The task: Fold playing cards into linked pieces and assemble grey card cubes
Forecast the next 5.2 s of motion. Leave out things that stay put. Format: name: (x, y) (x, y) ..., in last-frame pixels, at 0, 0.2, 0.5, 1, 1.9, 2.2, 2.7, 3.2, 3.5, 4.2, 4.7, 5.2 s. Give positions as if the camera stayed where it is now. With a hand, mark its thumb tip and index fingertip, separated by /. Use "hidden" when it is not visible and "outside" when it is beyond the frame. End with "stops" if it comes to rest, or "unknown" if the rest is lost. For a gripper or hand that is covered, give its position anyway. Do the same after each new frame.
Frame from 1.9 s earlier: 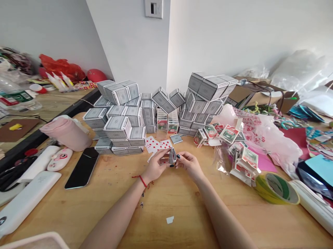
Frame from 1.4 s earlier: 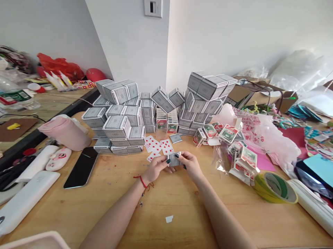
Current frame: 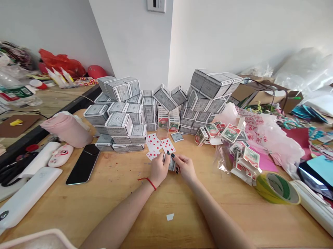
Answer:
folded grey card piece: (172, 163) (172, 162) (172, 154) (172, 155) (170, 164) (171, 156) (173, 162) stops
left hand: (168, 155)/(166, 163) (169, 156)/(168, 162) (168, 156)/(170, 151) (168, 156)/(170, 154) (169, 153)/(168, 159) (166, 151)/(166, 157) (171, 157)/(168, 161) (171, 155)/(169, 161) (171, 155)/(170, 161) (170, 157)/(169, 165) (174, 158)/(171, 160) (170, 155)/(169, 161)
right hand: (173, 155)/(170, 159) (174, 154)/(172, 158) (179, 154)/(178, 154) (176, 156)/(177, 157) (167, 167)/(169, 164) (174, 155)/(171, 161) (176, 154)/(174, 166) (177, 155)/(177, 167) (175, 156)/(178, 170) (176, 155)/(173, 171) stops

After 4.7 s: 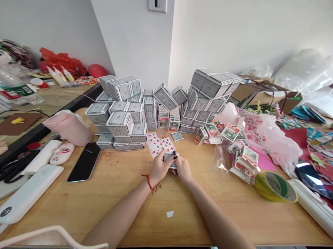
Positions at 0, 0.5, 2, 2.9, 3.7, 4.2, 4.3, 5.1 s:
folded grey card piece: (171, 160) (174, 160) (176, 162) (174, 160) (179, 156) (179, 153) (179, 153) (174, 154)
left hand: (174, 156)/(171, 159) (170, 154)/(169, 160) (170, 154)/(169, 163) (171, 155)/(165, 167) (174, 156)/(171, 165) (172, 153)/(170, 161) (173, 153)/(170, 161) (168, 150)/(167, 153)
right hand: (175, 153)/(174, 169) (174, 153)/(174, 170) (177, 154)/(173, 163) (177, 153)/(175, 162) (182, 148)/(179, 158) (180, 149)/(179, 161) (180, 149)/(179, 161) (175, 155)/(175, 153)

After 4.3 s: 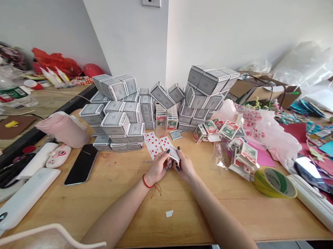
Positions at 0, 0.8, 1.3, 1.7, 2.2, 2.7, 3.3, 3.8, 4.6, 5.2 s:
folded grey card piece: (174, 154) (170, 154) (172, 160) (173, 161) (181, 143) stops
red diamonds playing card: (155, 143) (155, 143) (155, 143) (155, 143) (155, 143) (157, 144) (161, 149) (158, 147) (168, 153) (170, 154)
red hearts playing card: (165, 142) (165, 142) (165, 142) (165, 142) (165, 142) (167, 146) (172, 152) (177, 152) (176, 156) (163, 156)
left hand: (170, 152)/(168, 160) (165, 149)/(165, 153) (169, 154)/(168, 158) (168, 155)/(169, 157) (162, 153)/(161, 142) (161, 154)/(163, 152) (164, 156)/(162, 144) (159, 151)/(154, 140) (166, 153)/(164, 151) (166, 154)/(166, 155)
right hand: (178, 148)/(177, 160) (173, 154)/(173, 152) (175, 151)/(173, 161) (176, 152)/(179, 166) (187, 146)/(188, 146) (170, 160)/(168, 150) (174, 157)/(174, 148) (182, 150)/(186, 145) (174, 153)/(173, 153) (175, 153)/(173, 153)

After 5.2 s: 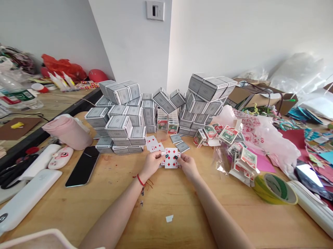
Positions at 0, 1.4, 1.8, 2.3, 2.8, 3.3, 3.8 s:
red hearts playing card: (164, 159) (164, 159) (165, 159) (178, 157) (178, 158) stops
left hand: (167, 157)/(167, 158) (166, 157)/(166, 160) (165, 159)/(169, 159) (168, 160)/(168, 158) (169, 159)/(167, 159) (164, 156)/(164, 163) (168, 158)/(163, 165)
right hand: (176, 157)/(174, 157) (175, 159)/(174, 156) (175, 159)/(175, 157) (173, 160)/(174, 159) stops

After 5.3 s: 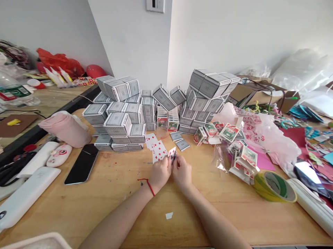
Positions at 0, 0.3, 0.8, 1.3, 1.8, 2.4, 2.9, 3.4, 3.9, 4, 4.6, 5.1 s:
red diamonds playing card: (172, 155) (170, 155) (172, 159) (173, 159) (173, 161) (172, 160) (172, 161) (169, 159) (167, 164) (167, 164) (168, 161) (170, 157)
left hand: (170, 159)/(170, 165) (167, 157)/(167, 165) (167, 156)/(167, 165) (168, 156)/(168, 167) (166, 157)/(169, 155) (166, 155)/(168, 146) (166, 156)/(170, 150) (163, 155)/(166, 148) (170, 157)/(169, 156) (170, 156)/(169, 156) (168, 152)/(167, 154) (167, 156)/(169, 158)
right hand: (174, 160)/(172, 158) (176, 157)/(173, 156) (176, 155)/(171, 156) (177, 156)/(175, 162) (177, 155)/(175, 152) (176, 155)/(175, 149) (176, 155)/(175, 150) (174, 155)/(171, 156) (170, 160)/(168, 164) (170, 162)/(167, 164) (172, 159)/(169, 160) (177, 157)/(171, 158)

